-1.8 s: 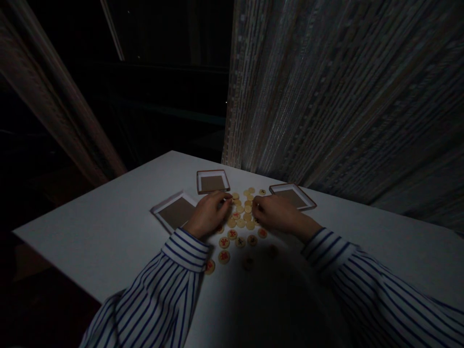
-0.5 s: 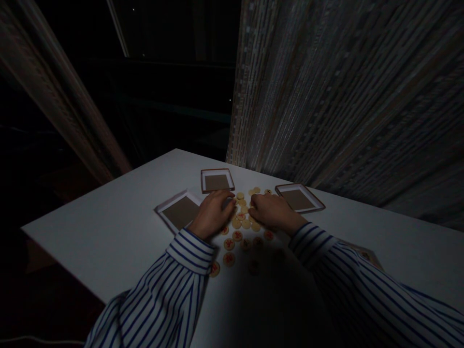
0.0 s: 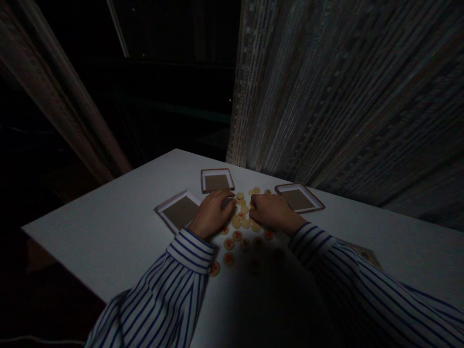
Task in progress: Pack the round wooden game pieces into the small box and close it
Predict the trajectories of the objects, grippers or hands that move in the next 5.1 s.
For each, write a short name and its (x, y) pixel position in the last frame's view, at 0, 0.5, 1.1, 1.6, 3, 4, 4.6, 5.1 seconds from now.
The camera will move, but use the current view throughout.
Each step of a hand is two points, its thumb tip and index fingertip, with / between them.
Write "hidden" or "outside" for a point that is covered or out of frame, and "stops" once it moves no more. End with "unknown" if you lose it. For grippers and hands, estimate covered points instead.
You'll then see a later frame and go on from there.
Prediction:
round wooden piece with red character: hidden (254, 203) (249, 201) (245, 200) (244, 199) (246, 200) (247, 200) (252, 200)
left hand: (235, 200)/(236, 197) (234, 200)/(236, 196) (236, 200)/(238, 196) (240, 198)/(246, 196) (244, 200)/(245, 197) (244, 199)/(247, 199) stops
right hand: (253, 209)/(254, 206) (252, 206)/(252, 200) (250, 205)/(246, 201) (247, 204)/(244, 199) stops

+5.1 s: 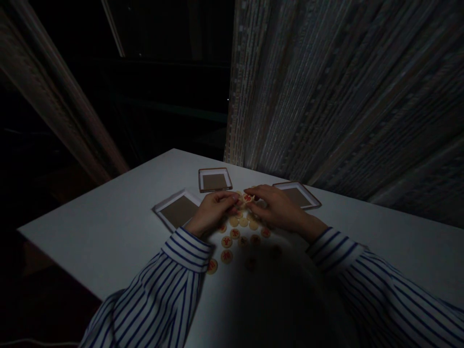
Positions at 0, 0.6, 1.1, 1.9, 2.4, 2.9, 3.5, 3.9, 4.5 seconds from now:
round wooden piece with red character: (249, 198) (259, 202) (258, 207) (257, 210) (257, 211) (256, 211) hidden hidden hidden
left hand: (239, 196)/(240, 199) (226, 192)/(226, 191) (224, 192)/(224, 192) (225, 194)/(226, 194) (226, 195)/(227, 195) (229, 200)/(231, 197) (227, 204)/(230, 200) stops
right hand: (249, 204)/(240, 194) (259, 207)/(255, 200) (257, 211)/(253, 207) (258, 214)/(256, 213) (259, 215)/(259, 217) (258, 214)/(255, 215) (247, 223)/(245, 216) (244, 226)/(244, 217) (245, 226)/(245, 220)

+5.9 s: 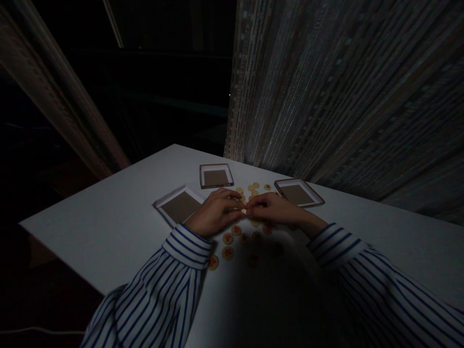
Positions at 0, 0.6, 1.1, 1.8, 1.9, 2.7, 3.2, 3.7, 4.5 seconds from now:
round wooden piece with black character: (244, 211) (245, 206) (245, 206) (245, 204) (245, 204) (248, 202) (249, 206) (248, 219) (250, 223)
left hand: (242, 214)/(246, 209) (243, 210)/(245, 209) (245, 213)/(248, 200) (245, 211)/(248, 201) (245, 211)/(248, 200) (243, 203)/(247, 201) (236, 197)/(236, 192) (227, 201)/(228, 203) (226, 207)/(228, 206)
right hand: (245, 213)/(246, 215) (249, 210)/(247, 214) (248, 205)/(250, 214) (250, 205)/(246, 203) (250, 205)/(247, 202) (250, 209)/(243, 198) (250, 213)/(244, 201) (247, 223)/(249, 219) (248, 229)/(249, 226)

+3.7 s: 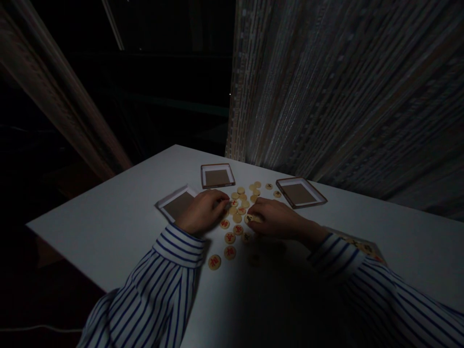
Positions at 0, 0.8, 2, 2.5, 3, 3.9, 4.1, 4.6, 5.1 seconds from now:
round wooden piece with black character: (249, 218) (251, 223) (248, 228) stops
round wooden piece with red character: hidden (231, 210) (231, 210) (232, 210) (232, 209) (232, 202) (232, 196) (229, 189) (230, 191)
left hand: (228, 201)/(230, 203) (227, 207)/(230, 206) (228, 213)/(232, 210) (231, 214)/(238, 211) (233, 213)/(236, 212) (234, 204)/(237, 197) (233, 198)/(235, 190) (229, 189)/(230, 183) (226, 189)/(230, 184)

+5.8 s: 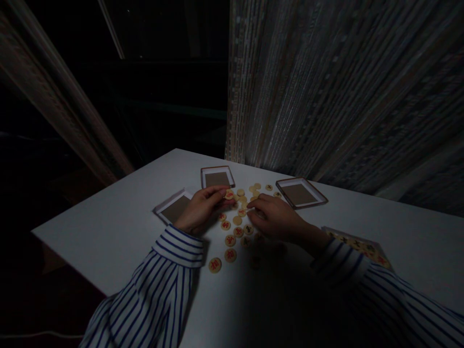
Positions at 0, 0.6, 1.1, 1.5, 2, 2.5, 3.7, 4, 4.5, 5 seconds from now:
round wooden piece with red character: (229, 194) (231, 197) (232, 198) (234, 199) (232, 206) (230, 211) stops
round wooden piece with red character: hidden hidden hidden hidden hidden hidden (237, 219) (237, 219) (237, 218) (237, 208)
left hand: (226, 192)/(229, 189) (227, 194)/(231, 190) (228, 195)/(231, 192) (230, 198)/(231, 193) (216, 190)/(218, 188) (214, 192)/(218, 190) (218, 194)/(222, 191) (217, 193)/(222, 191) (218, 194)/(223, 192) (224, 196)/(230, 192)
right hand: (249, 214)/(247, 209) (242, 208)/(240, 199) (235, 204)/(235, 197) (234, 204)/(233, 195) (232, 209)/(232, 203) (231, 214)/(231, 209) (236, 221)/(238, 219) (235, 221)/(240, 219) (237, 221)/(240, 220) (238, 209)/(234, 213)

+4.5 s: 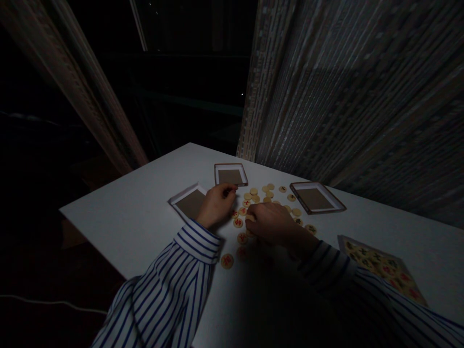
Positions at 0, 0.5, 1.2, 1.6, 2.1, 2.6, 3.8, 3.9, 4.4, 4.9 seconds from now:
round wooden piece with red character: (250, 217) (252, 207) (253, 202) (253, 204) (248, 199) (243, 197) (280, 222) (295, 225) (349, 242) (418, 263)
left hand: (233, 191)/(238, 189) (240, 194)/(245, 190) (254, 210)/(256, 197) (256, 208)/(255, 200) (253, 205)/(253, 194) (250, 200)/(248, 194) (287, 218)/(285, 213) (299, 223)/(298, 217) (351, 243)/(347, 231) (421, 261)/(414, 251)
right hand: (250, 220)/(253, 220) (253, 208)/(248, 211) (257, 199)/(255, 209) (255, 198)/(254, 210) (256, 199)/(259, 213) (265, 203)/(268, 215) (342, 234)/(329, 243) (357, 240)/(337, 244) (396, 273)/(368, 264) (453, 278)/(414, 266)

